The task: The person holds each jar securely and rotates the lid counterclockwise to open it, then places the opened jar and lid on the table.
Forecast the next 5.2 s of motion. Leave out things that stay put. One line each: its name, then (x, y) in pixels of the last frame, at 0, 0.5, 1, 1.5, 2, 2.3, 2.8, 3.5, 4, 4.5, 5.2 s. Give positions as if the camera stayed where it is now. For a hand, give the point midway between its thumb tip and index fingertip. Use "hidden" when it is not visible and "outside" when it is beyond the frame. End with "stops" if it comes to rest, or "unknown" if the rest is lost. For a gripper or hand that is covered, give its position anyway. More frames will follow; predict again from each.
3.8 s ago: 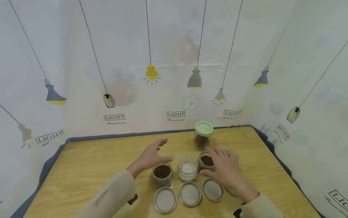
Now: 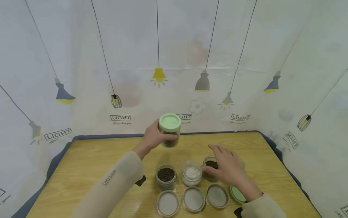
tall clear jar of coffee beans: (170, 136) (146, 152) (134, 163) (135, 176) (137, 180) (137, 182) (137, 183) (138, 184) stops
light green jar lid: (170, 122) (146, 139) (133, 151) (133, 163) (135, 169) (134, 170) (134, 170) (134, 170) (135, 173) (134, 171) (136, 173)
left hand: (173, 127) (151, 141) (139, 154) (139, 164) (141, 168) (142, 168) (142, 169) (143, 171) (144, 175) (144, 170) (145, 171)
right hand: (203, 153) (193, 155) (181, 158) (166, 157) (139, 163) (134, 165) (134, 166) (135, 167) (134, 172) (135, 166) (136, 171)

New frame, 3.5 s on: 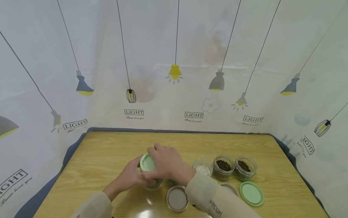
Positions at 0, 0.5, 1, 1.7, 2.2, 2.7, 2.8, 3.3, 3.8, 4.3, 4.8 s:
right hand: (148, 161) (148, 166) (149, 160) (150, 165) (149, 160) (149, 167) (149, 168) (145, 161) (148, 165) (147, 169) (146, 162)

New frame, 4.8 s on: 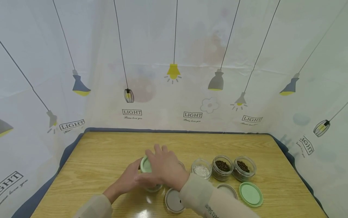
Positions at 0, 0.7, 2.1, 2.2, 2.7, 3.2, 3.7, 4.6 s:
tall clear jar of coffee beans: (152, 180) (152, 181) (152, 181) (152, 181) (152, 180) (150, 177) (146, 172) (140, 166)
light green jar lid: (150, 167) (150, 170) (150, 168) (150, 168) (148, 163) (157, 161) (163, 163) (158, 190)
left hand: (155, 167) (157, 168) (155, 169) (156, 169) (156, 169) (155, 169) (151, 167) (145, 160)
right hand: (144, 163) (146, 169) (146, 172) (146, 171) (143, 165) (151, 163) (157, 165) (153, 191)

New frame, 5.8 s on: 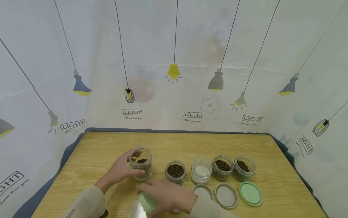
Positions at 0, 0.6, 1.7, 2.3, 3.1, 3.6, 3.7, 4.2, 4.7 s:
tall clear jar of coffee beans: (141, 163) (141, 164) (142, 164) (143, 165) (145, 166) (146, 166) (146, 167) (150, 170) (151, 171)
left hand: (146, 158) (146, 158) (146, 158) (147, 159) (149, 160) (150, 161) (151, 161) (154, 164) (154, 166)
right hand: (145, 201) (148, 197) (146, 201) (150, 199) (152, 200) (151, 199) (151, 198) (160, 199) (165, 195)

